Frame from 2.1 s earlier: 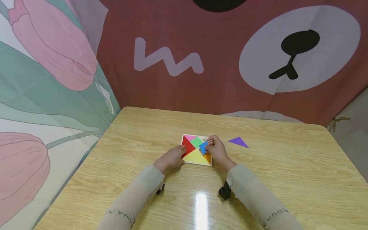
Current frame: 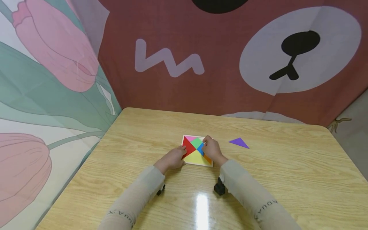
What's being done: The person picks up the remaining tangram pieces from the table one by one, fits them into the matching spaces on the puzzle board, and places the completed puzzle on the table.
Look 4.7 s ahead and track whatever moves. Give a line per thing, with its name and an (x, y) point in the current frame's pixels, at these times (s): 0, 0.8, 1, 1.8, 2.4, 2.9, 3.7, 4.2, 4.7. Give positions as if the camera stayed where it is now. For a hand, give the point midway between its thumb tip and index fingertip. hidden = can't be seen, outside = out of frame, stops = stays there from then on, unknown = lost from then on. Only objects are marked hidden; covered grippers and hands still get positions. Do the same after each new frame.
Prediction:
right hand: (205, 145) (204, 148) (204, 148) (214, 146) (225, 145) (230, 144) (237, 142) (239, 142) (241, 140)

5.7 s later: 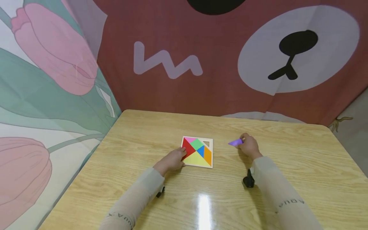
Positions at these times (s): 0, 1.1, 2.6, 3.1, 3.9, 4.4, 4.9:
purple triangle tangram piece: (237, 142) (228, 145) (215, 144) (213, 144) (210, 143) stops
right hand: (241, 142) (235, 143) (220, 142) (218, 141) (216, 141) (214, 140) (213, 140)

